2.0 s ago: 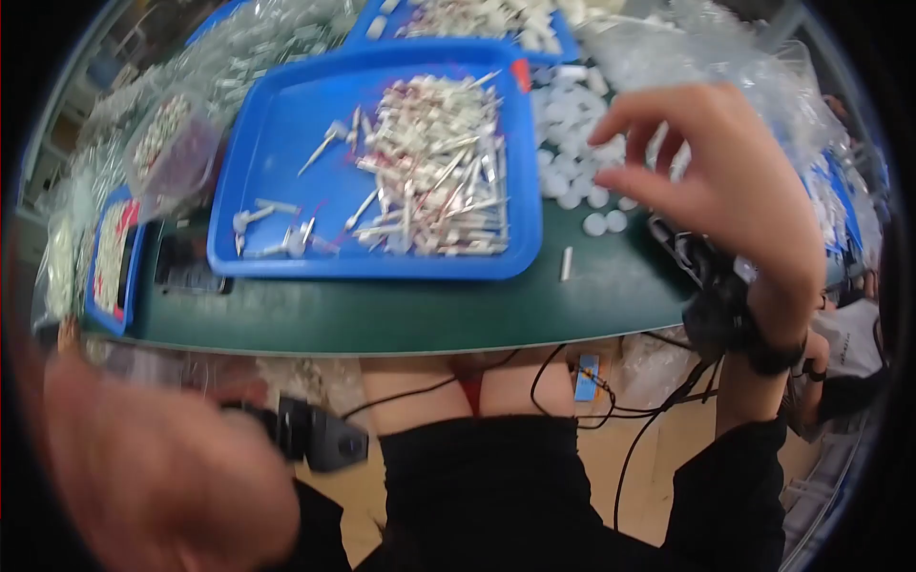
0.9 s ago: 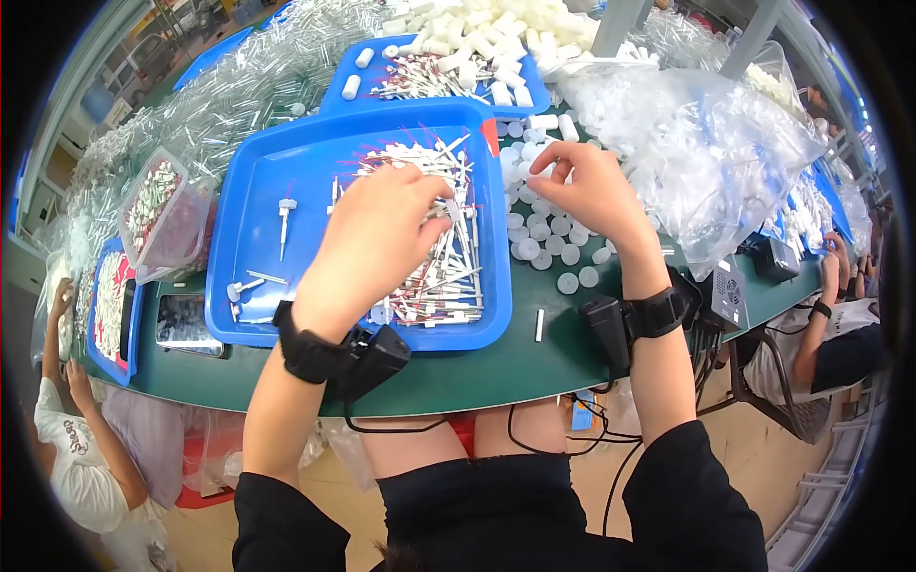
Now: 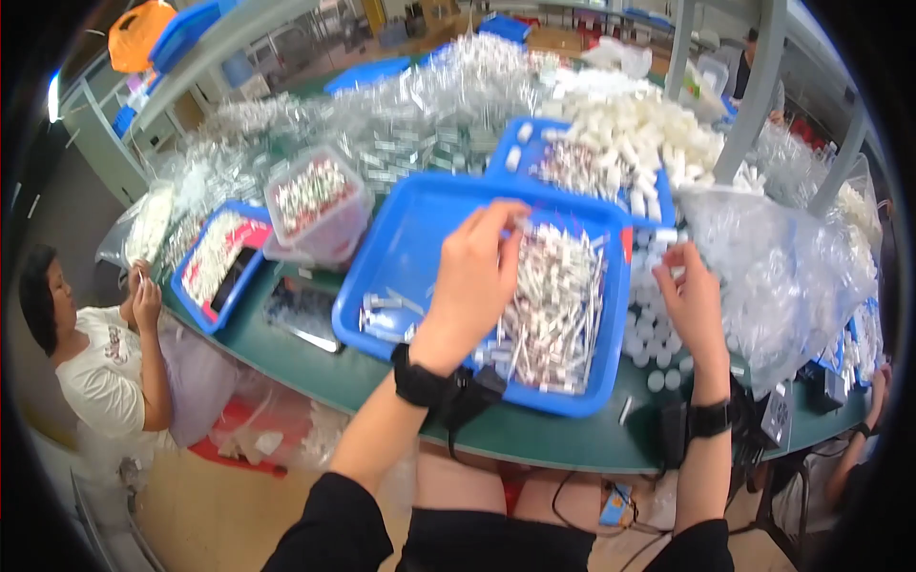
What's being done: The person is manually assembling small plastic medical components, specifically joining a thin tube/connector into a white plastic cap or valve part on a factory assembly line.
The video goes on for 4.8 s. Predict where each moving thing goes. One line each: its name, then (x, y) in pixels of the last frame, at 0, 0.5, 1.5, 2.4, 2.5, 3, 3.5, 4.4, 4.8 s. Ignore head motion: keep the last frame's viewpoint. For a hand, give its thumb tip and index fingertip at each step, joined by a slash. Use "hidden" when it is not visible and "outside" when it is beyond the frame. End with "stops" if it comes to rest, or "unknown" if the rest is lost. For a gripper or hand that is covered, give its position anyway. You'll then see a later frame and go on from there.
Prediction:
white tube with round cap fitted: (515, 226) (483, 259) (462, 280) stops
translucent round cap: hidden hidden (651, 269) (629, 288) (627, 290) (628, 290) (615, 298) (616, 292) (623, 296)
thin white tube with red wire: hidden hidden (560, 248) (602, 272) (603, 275) hidden hidden (594, 286) (597, 292)
left hand: (513, 232)/(523, 213) (490, 274)/(487, 248) (575, 247)/(567, 239) (587, 293)/(594, 281) (588, 299)/(598, 289) (589, 287)/(597, 281) (586, 301)/(596, 297) (572, 291)/(590, 275) (580, 290)/(595, 279)
right hand: (661, 267)/(672, 259) (657, 272)/(663, 263) (647, 266)/(645, 241) (620, 301)/(624, 264) (616, 301)/(621, 264) (611, 306)/(619, 266) (606, 309)/(614, 269) stops

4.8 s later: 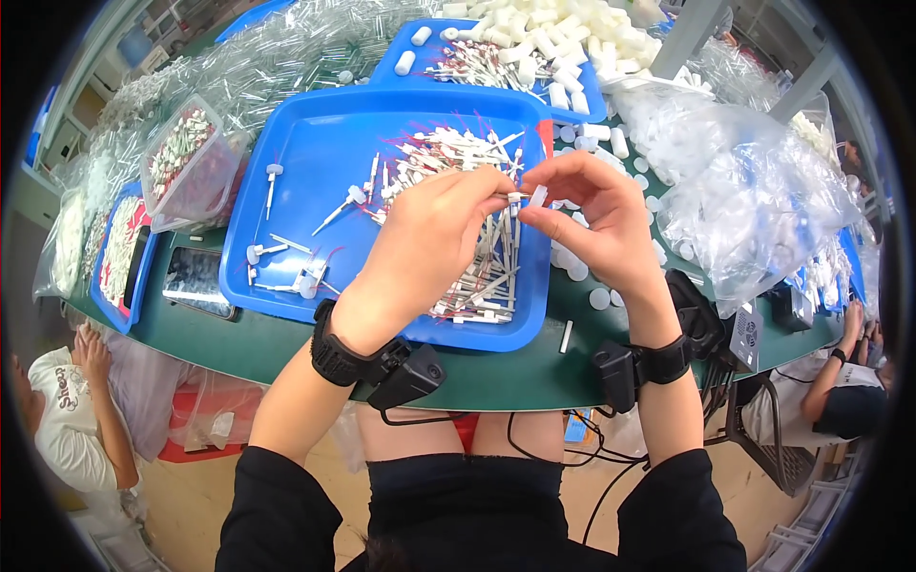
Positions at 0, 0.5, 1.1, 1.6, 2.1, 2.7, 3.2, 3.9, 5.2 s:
translucent round cap: (538, 197) (538, 202) (532, 189) (530, 195) (527, 196) (362, 217) (267, 238) stops
thin white tube with red wire: (511, 197) (509, 196) (513, 193) (510, 197) (515, 203) (383, 225) (292, 247) stops
thin white tube with red wire: hidden hidden hidden hidden hidden hidden (515, 171) (487, 147) (474, 191)
left hand: (490, 198)/(507, 183) (489, 197)/(500, 183) (495, 196)/(506, 184) (494, 199)/(507, 191) (482, 207)/(514, 190) (413, 164)/(403, 113) (629, 508)/(654, 505) (473, 142)/(502, 139) (511, 190)/(517, 182)
right hand: (529, 217)/(532, 173) (526, 219)/(529, 175) (536, 208)/(538, 171) (532, 209)/(532, 184) (529, 212)/(529, 183) (500, 219)/(522, 213) (518, 192)/(526, 189) (583, 191)/(593, 173) (541, 179)/(525, 148)

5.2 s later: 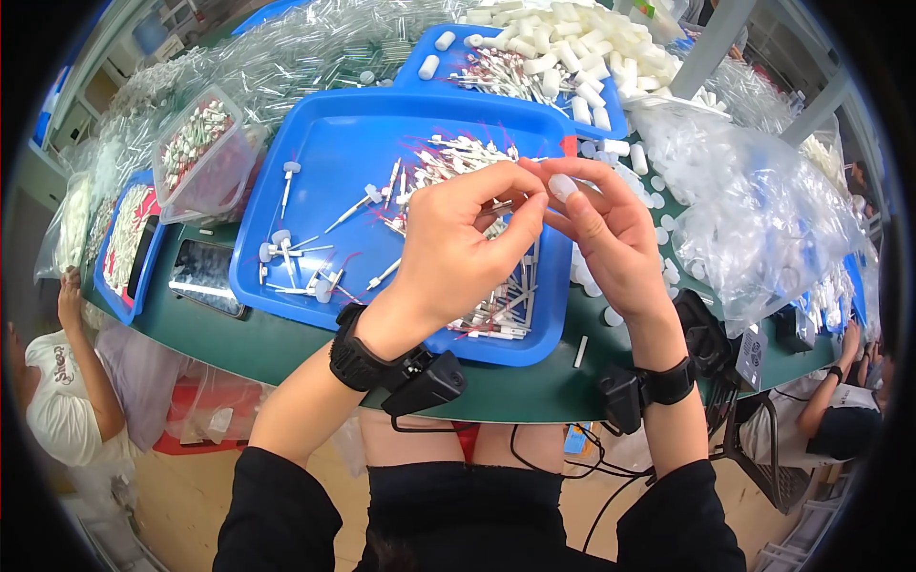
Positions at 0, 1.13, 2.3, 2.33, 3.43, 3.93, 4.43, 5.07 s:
translucent round cap: (563, 187) (555, 202) hidden hidden (287, 211) stops
thin white tube with red wire: (504, 204) (536, 203) hidden hidden (300, 236) stops
translucent round cap: hidden hidden hidden hidden hidden hidden (582, 181) (566, 193)
left hand: (538, 204)/(544, 197) (518, 216)/(528, 202) (333, 153)/(306, 132) (360, 152)/(335, 129) (535, 200)/(537, 172) (529, 204)/(544, 176) (549, 209)/(555, 203) (533, 204)/(542, 199)
right hand: (569, 196)/(553, 164) (556, 218)/(555, 187) (534, 232)/(545, 225) (533, 233)/(545, 226) (596, 216)/(597, 199) (601, 214)/(606, 199) (593, 194)/(576, 156) (575, 209)/(558, 167)

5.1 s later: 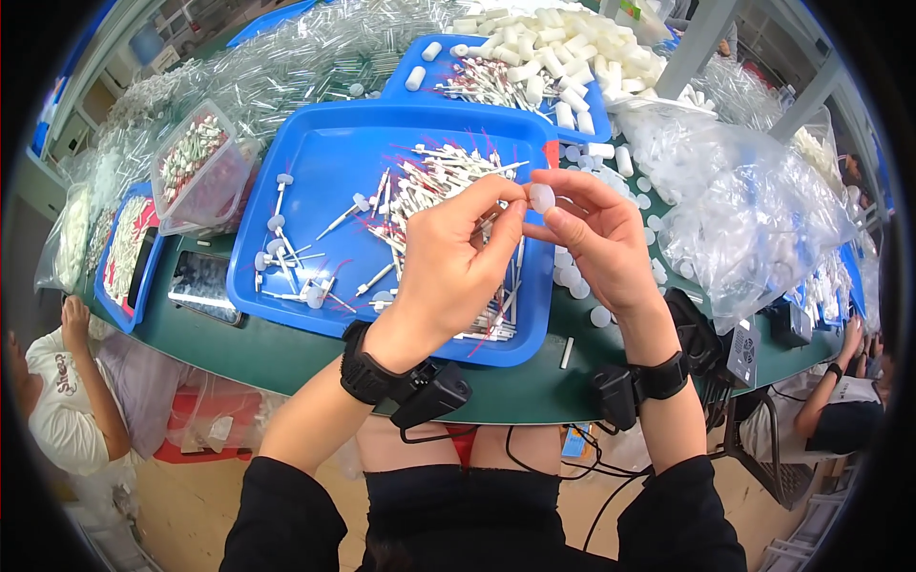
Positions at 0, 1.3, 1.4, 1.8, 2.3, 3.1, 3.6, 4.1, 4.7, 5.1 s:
translucent round cap: (541, 197) (526, 222) (526, 222) (526, 225) (297, 133) (305, 201) stops
thin white tube with red wire: (504, 206) (515, 222) (514, 222) (408, 186) (287, 156) (287, 212) stops
translucent round cap: hidden hidden hidden hidden hidden hidden hidden (612, 209) (549, 212) (545, 212)
thin white tube with red wire: hidden hidden hidden hidden hidden (486, 269) (495, 197) (503, 205) (513, 215) (511, 214)
left hand: (513, 210)/(522, 204) (500, 223)/(498, 223) (500, 224)/(500, 223) (499, 229)/(506, 225) (300, 146)/(290, 142) (449, 185)/(467, 174) (487, 184)/(501, 179) (491, 201)/(502, 212) (520, 220)/(521, 215) (520, 220)/(519, 212)
right hand: (553, 212)/(537, 172) (533, 238)/(529, 210) (533, 238)/(529, 211) (531, 241)/(526, 216) (513, 265)/(492, 254) (503, 273)/(504, 259) (572, 195)/(580, 184) (614, 214)/(615, 203) (559, 229)/(553, 188) (557, 232)/(551, 192)

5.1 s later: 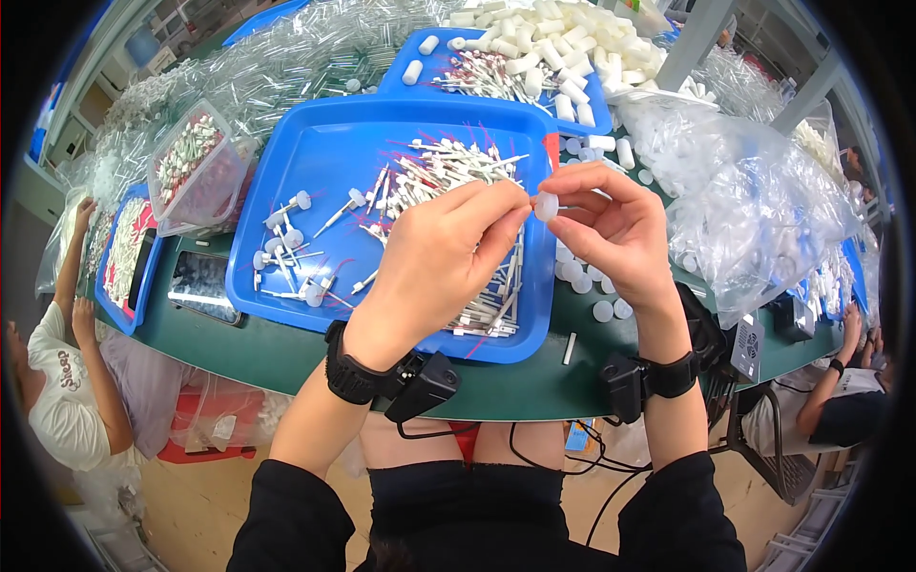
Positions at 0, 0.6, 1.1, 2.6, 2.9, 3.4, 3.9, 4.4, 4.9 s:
translucent round cap: (545, 206) (539, 214) (549, 201) hidden (549, 210) (547, 216) (540, 211) (531, 218) (518, 201)
left hand: (520, 215)/(519, 206) (509, 225)/(516, 210) (494, 215)/(509, 184) (509, 218)/(514, 205) (513, 221)/(518, 208) (510, 227)/(521, 211) (492, 220)/(509, 203) (478, 232)/(508, 208) (466, 218)/(487, 196)

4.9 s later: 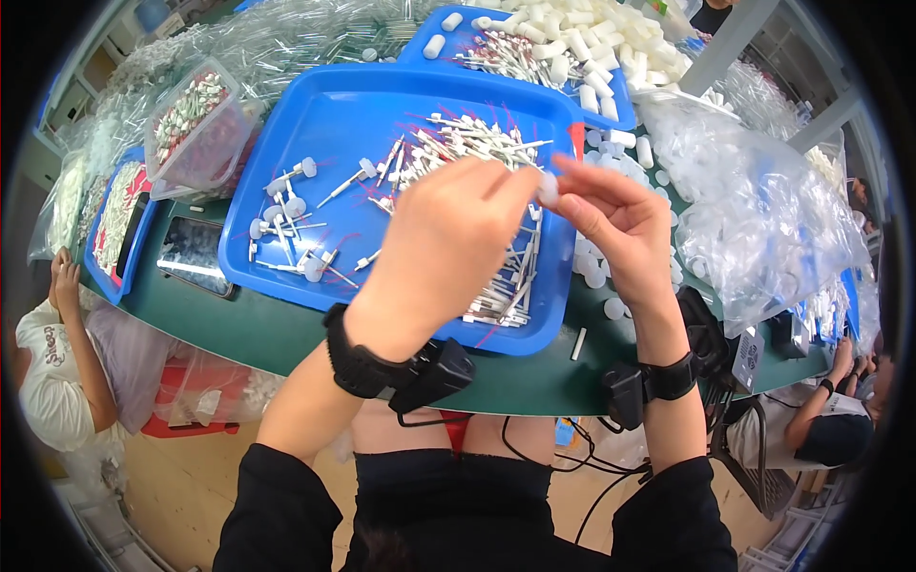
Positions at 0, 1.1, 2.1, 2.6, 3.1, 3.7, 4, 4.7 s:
translucent round cap: hidden hidden (568, 204) (549, 179) (549, 201) (444, 118) hidden hidden
thin white tube with red wire: hidden hidden (547, 204) (524, 184) (539, 199) hidden hidden hidden
left hand: (490, 199)/(515, 178) (516, 164)/(545, 171) (536, 214)/(544, 211) (515, 193)/(529, 152) (520, 205)/(529, 196) (427, 141)/(424, 130) (383, 136)/(373, 119) (514, 129)/(535, 154)
right hand: (561, 205)/(554, 175) (598, 207)/(605, 195) (577, 221)/(572, 173) (552, 202)/(554, 160) (555, 224)/(555, 189) (574, 194)/(589, 152) (546, 196)/(553, 173) (572, 188)/(577, 173)

